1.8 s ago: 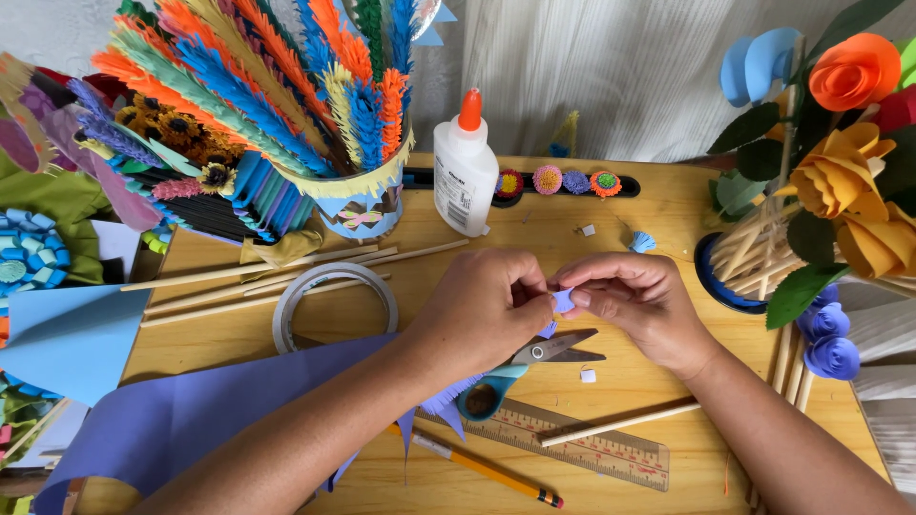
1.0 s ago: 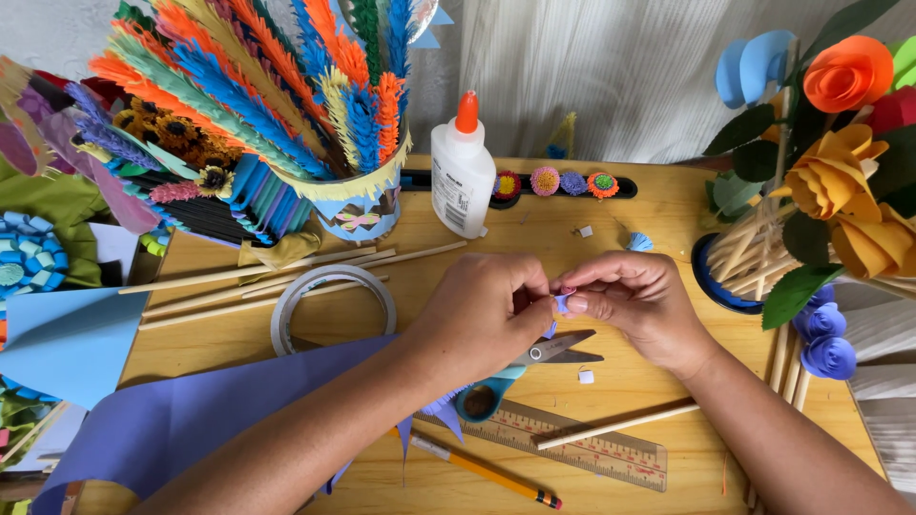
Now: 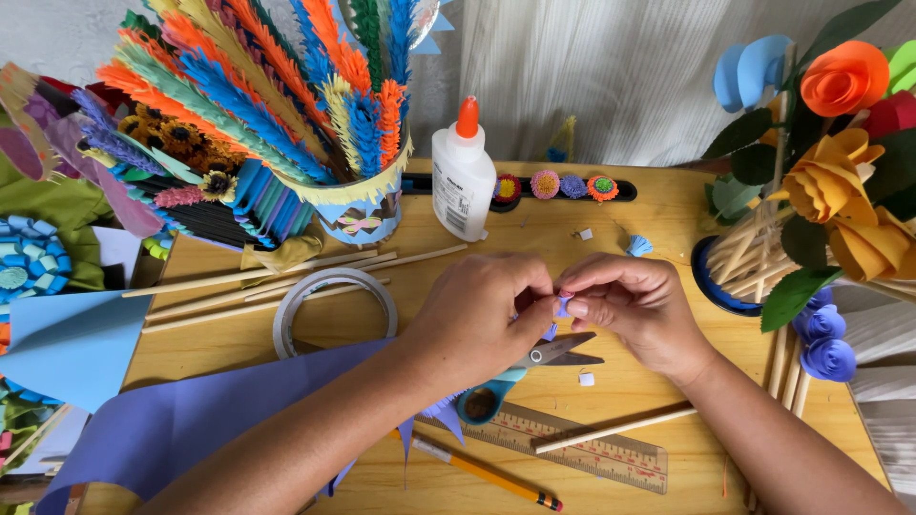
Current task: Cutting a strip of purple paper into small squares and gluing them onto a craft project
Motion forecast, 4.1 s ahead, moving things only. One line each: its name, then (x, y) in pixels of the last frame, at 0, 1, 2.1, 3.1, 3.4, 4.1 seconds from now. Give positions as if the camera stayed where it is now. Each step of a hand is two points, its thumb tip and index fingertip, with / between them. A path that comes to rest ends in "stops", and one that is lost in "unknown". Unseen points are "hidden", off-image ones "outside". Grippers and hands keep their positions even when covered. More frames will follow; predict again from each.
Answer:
fringed purple paper strip: (563, 308) (562, 308) (563, 322) (555, 311) (546, 326) (546, 332)
left hand: (547, 299)/(548, 300) (549, 299)/(548, 303) (557, 312)/(560, 298) (561, 295)/(552, 294) (561, 291)/(539, 291) (569, 302)/(534, 299)
right hand: (571, 311)/(568, 290) (569, 309)/(573, 288) (575, 326)/(581, 276) (573, 307)/(579, 294) (569, 305)/(564, 291) (574, 314)/(566, 294)

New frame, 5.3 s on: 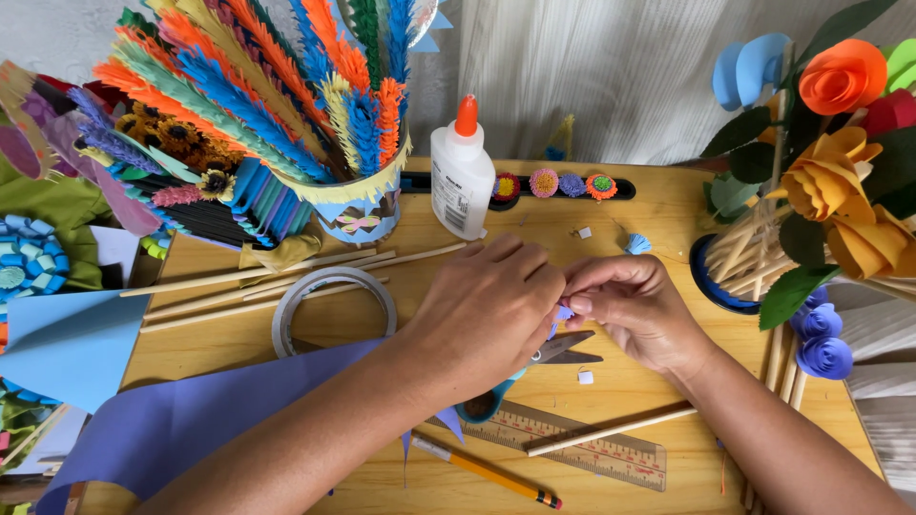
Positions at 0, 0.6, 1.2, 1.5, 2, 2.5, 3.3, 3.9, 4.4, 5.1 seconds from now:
fringed purple paper strip: (563, 313) (564, 320) (572, 326) (579, 336) (583, 340) (563, 293) (561, 293) (573, 290) (567, 293) (566, 292)
left hand: (545, 302)/(535, 306) (549, 306)/(536, 312) (567, 297)/(551, 302) (582, 310)/(576, 314) (580, 318)/(572, 320) (553, 281)/(541, 281) (561, 286)/(544, 284) (555, 290)/(550, 286) stops
right hand: (575, 307)/(572, 296) (576, 313)/(570, 301) (578, 309)/(572, 307) (584, 320)/(578, 317) (590, 323)/(573, 314) (561, 305)/(564, 281) (556, 295)/(558, 277) (563, 286)/(568, 273) (560, 293)/(565, 278) (556, 291)/(563, 277)

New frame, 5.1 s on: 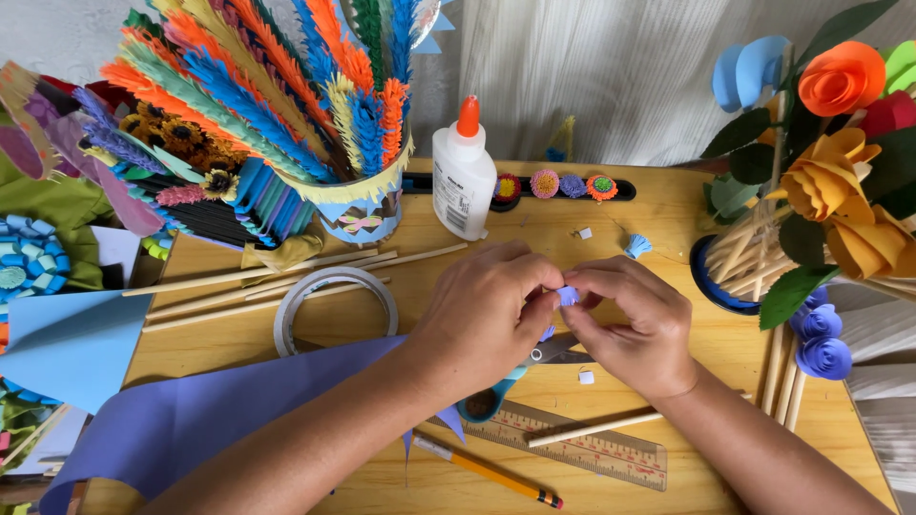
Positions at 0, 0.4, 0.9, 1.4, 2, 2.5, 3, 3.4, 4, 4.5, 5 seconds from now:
left hand: (549, 295)/(551, 289) (550, 292)/(554, 291) (545, 293)/(559, 287) (541, 290)/(543, 290) (540, 288)/(533, 289) (562, 289)/(569, 285) (560, 287)/(563, 281) (561, 292)/(557, 277) (553, 290)/(545, 284) (549, 290)/(540, 289) (552, 294)/(550, 293)
right hand: (557, 295)/(564, 281) (560, 294)/(564, 282) (551, 298)/(553, 284) (558, 301)/(556, 287) (560, 302)/(560, 284) (561, 319)/(572, 284) (548, 312)/(566, 276) (562, 286)/(565, 275) (566, 287)/(568, 276) (564, 297)/(568, 279) (557, 307)/(570, 281)

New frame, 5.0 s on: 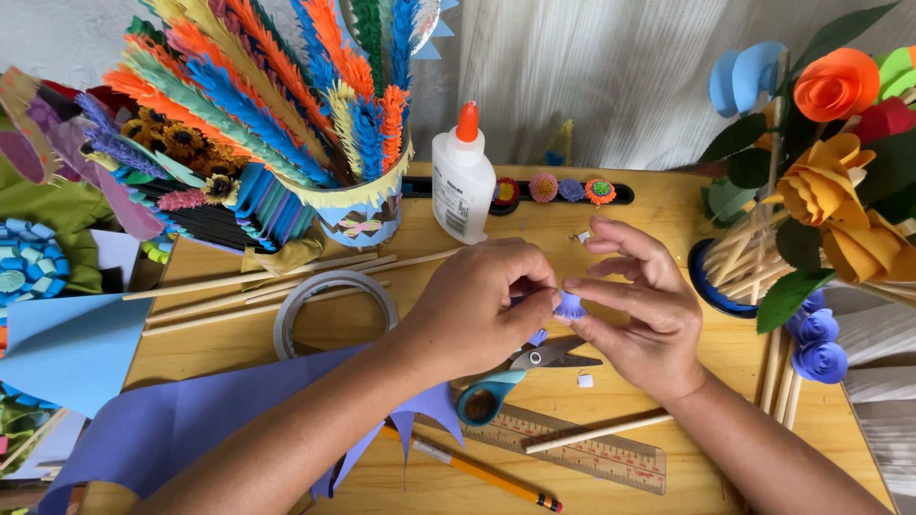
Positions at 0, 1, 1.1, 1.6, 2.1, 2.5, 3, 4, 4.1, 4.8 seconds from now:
fringed purple paper strip: (567, 305) (573, 311) (572, 309) (570, 297) (566, 301) (569, 308) (583, 318) (564, 297) stops
left hand: (551, 297)/(548, 296) (573, 309)/(580, 298) (570, 306)/(573, 295) (556, 292)/(554, 285) (547, 294)/(547, 292) (552, 299)/(556, 293) (574, 319)/(595, 308) (561, 297)/(562, 282) (562, 297)/(562, 282) (550, 290)/(546, 287)
right hand: (556, 309)/(568, 284) (552, 315)/(564, 286) (556, 308)/(566, 285) (560, 297)/(571, 278) (555, 307)/(566, 282) (552, 320)/(567, 290) (563, 342)/(571, 300) (565, 291)/(567, 279) stops

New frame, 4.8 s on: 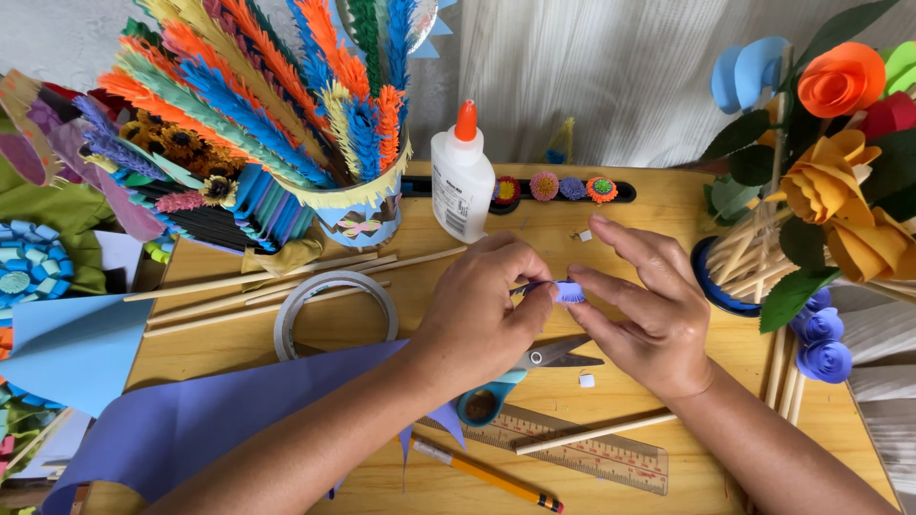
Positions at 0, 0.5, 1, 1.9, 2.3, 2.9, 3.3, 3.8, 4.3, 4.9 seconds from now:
fringed purple paper strip: (567, 292) (569, 305) (591, 310) (569, 295) (571, 294) (572, 302) (583, 311) (579, 309) (571, 302) (570, 300)
left hand: (550, 289)/(546, 286) (552, 298)/(554, 292) (582, 312)/(599, 301) (567, 293)/(560, 280) (553, 293)/(550, 285) (555, 294)/(556, 290) (572, 302)/(580, 289) (571, 304)/(578, 297) (569, 301)/(570, 285) (551, 294)/(553, 288)
right hand: (567, 289)/(574, 276) (559, 310)/(571, 284) (586, 330)/(578, 285) (565, 292)/(572, 276) (568, 289)/(574, 274) (559, 312)/(571, 283) (567, 329)/(577, 289) (561, 328)/(572, 284) (560, 299)/(568, 281) (565, 298)/(570, 280)

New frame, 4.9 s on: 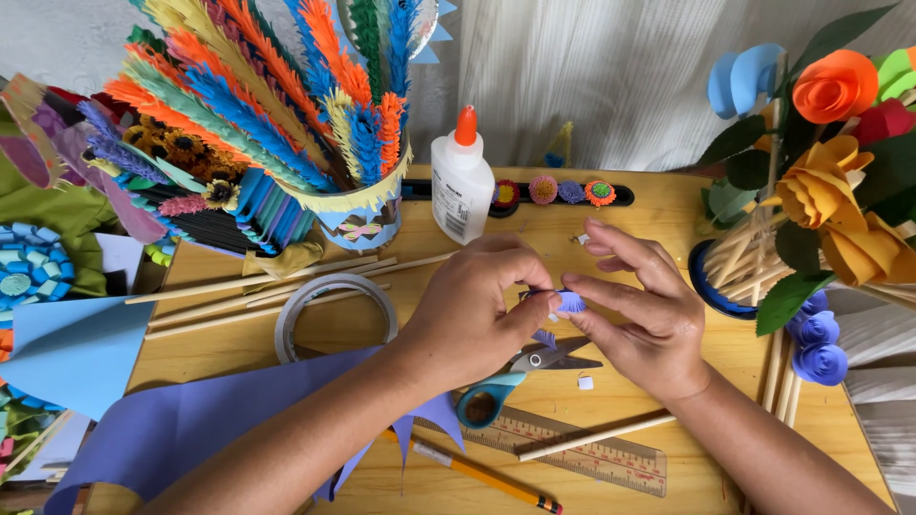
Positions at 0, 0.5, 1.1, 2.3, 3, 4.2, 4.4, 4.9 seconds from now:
fringed purple paper strip: (568, 302) (570, 307) (582, 318) (540, 305) (562, 308) (576, 321) (576, 317) (553, 302)
left hand: (549, 296)/(552, 290) (552, 298)/(552, 294) (572, 313)/(591, 304) (524, 317)/(526, 290) (552, 311)/(561, 307) (574, 316)/(578, 307) (576, 311)/(578, 307) (564, 301)/(562, 288)
right hand: (563, 300)/(568, 282) (556, 316)/(569, 286) (559, 335)/(571, 290) (554, 312)/(564, 285) (555, 310)/(564, 290) (551, 336)/(563, 300) (550, 330)/(567, 294) (568, 302)/(566, 286)

